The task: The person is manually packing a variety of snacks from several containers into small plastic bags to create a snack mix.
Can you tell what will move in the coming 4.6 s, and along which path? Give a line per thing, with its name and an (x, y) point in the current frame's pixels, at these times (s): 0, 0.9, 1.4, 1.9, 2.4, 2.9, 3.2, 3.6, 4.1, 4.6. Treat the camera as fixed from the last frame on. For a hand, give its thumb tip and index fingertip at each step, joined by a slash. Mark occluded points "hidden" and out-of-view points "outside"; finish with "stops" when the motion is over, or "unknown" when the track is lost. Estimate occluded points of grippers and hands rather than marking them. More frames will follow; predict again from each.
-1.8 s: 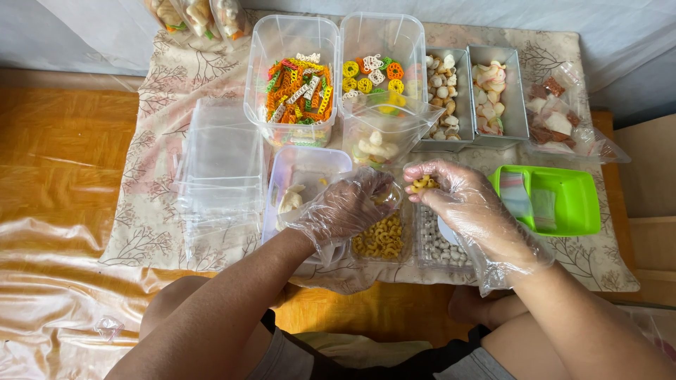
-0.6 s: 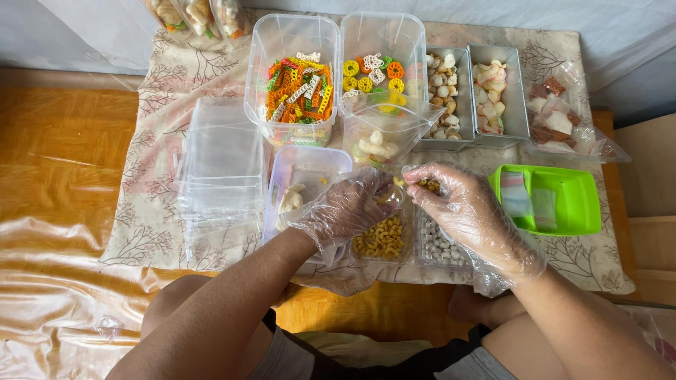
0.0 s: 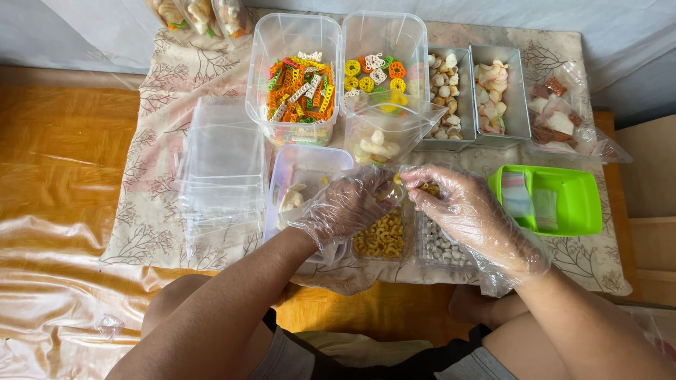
small clear plastic bag of macaroni: (388, 192) (388, 194) (392, 194) (393, 193) (395, 193) (396, 195) (399, 194) (400, 195) (401, 192) (384, 171)
left hand: (399, 198)/(383, 189) (398, 200)/(379, 192) (402, 207)/(388, 194) (398, 206)/(392, 185) (399, 208)/(395, 186) (423, 201)/(390, 199) (404, 203)/(398, 182) (407, 206)/(400, 188) (410, 194)/(392, 202) (411, 180)/(393, 157)
right hand: (416, 195)/(407, 183) (418, 191)/(410, 180) (416, 194)/(407, 176) (421, 193)/(412, 174) (425, 193)/(420, 179) (446, 196)/(420, 176) (447, 195)/(425, 176) (439, 194)/(427, 180) (435, 186)/(426, 175) (383, 239)/(376, 210)

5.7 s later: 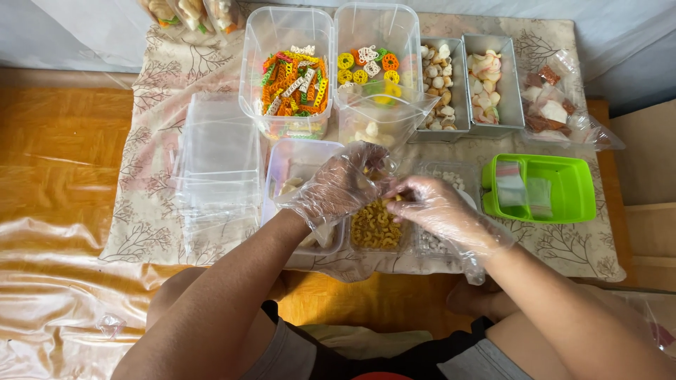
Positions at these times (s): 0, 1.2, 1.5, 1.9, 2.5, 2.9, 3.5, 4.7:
small clear plastic bag of macaroni: (375, 169) (389, 188) (387, 187) (386, 185) (388, 184) (367, 155) (374, 177) (379, 165)
handful of yellow macaroni: (399, 197) (415, 179) (419, 178) (421, 173) hidden hidden hidden hidden
left hand: (396, 173)/(383, 167) (394, 203)/(387, 179) (393, 202)/(379, 184) (393, 202)/(386, 178) (410, 191)/(387, 177) (388, 161)/(380, 142) (391, 188)/(385, 171) (394, 170)/(379, 139)
right hand: (391, 206)/(391, 197) (413, 191)/(407, 177) (414, 189)/(407, 177) (413, 180)/(406, 172) (415, 167)/(407, 158) (406, 175)/(399, 167) (426, 173)/(416, 158) (381, 192)/(391, 173)

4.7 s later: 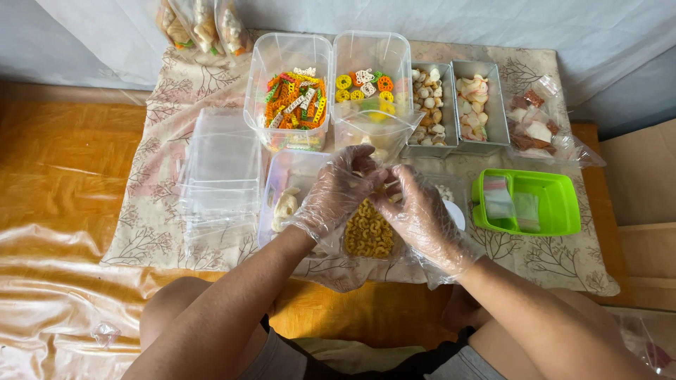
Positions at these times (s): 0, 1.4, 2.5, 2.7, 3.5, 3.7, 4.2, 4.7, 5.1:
small clear plastic bag of macaroni: (370, 171) (358, 165) (363, 184) (371, 185) (378, 182) (376, 182) (376, 183) (384, 179) (379, 183)
left hand: (382, 175)/(370, 149) (374, 172)/(360, 158) (375, 197)/(367, 172) (381, 198)/(372, 185) (398, 187)/(386, 179) (391, 192)/(379, 173) (379, 189)/(377, 180) (377, 177)/(381, 174) (392, 187)/(382, 169)
right hand: (371, 195)/(380, 178) (381, 190)/(374, 183) (383, 187)/(379, 174) (387, 189)/(382, 175) (394, 186)/(391, 182) (394, 193)/(391, 188) (396, 184)/(394, 179) (403, 174)/(403, 164) (396, 180)/(397, 173)

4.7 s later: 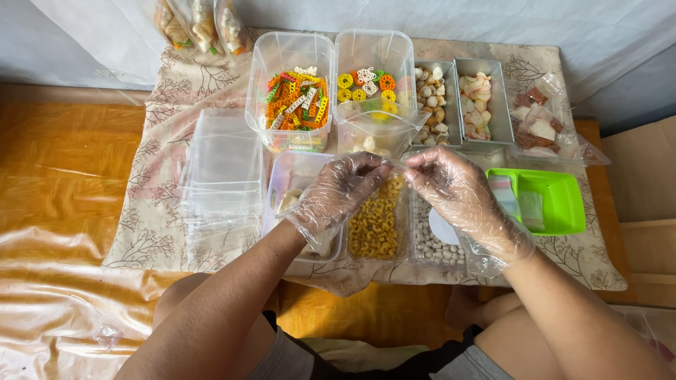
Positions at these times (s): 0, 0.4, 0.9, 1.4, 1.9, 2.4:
small clear plastic bag of macaroni: (391, 178) (385, 182) (363, 165) (364, 174) (364, 180) (382, 184)
left hand: (384, 177)/(388, 173) (398, 187)/(388, 168) (382, 173)/(369, 155) (382, 180)/(372, 164) (364, 193)/(367, 176) (388, 189)/(381, 187)
right hand: (410, 173)/(410, 163) (403, 180)/(404, 172) (376, 213)/(371, 209) (365, 222)/(363, 209) (388, 180)/(393, 175) (396, 187)/(398, 183)

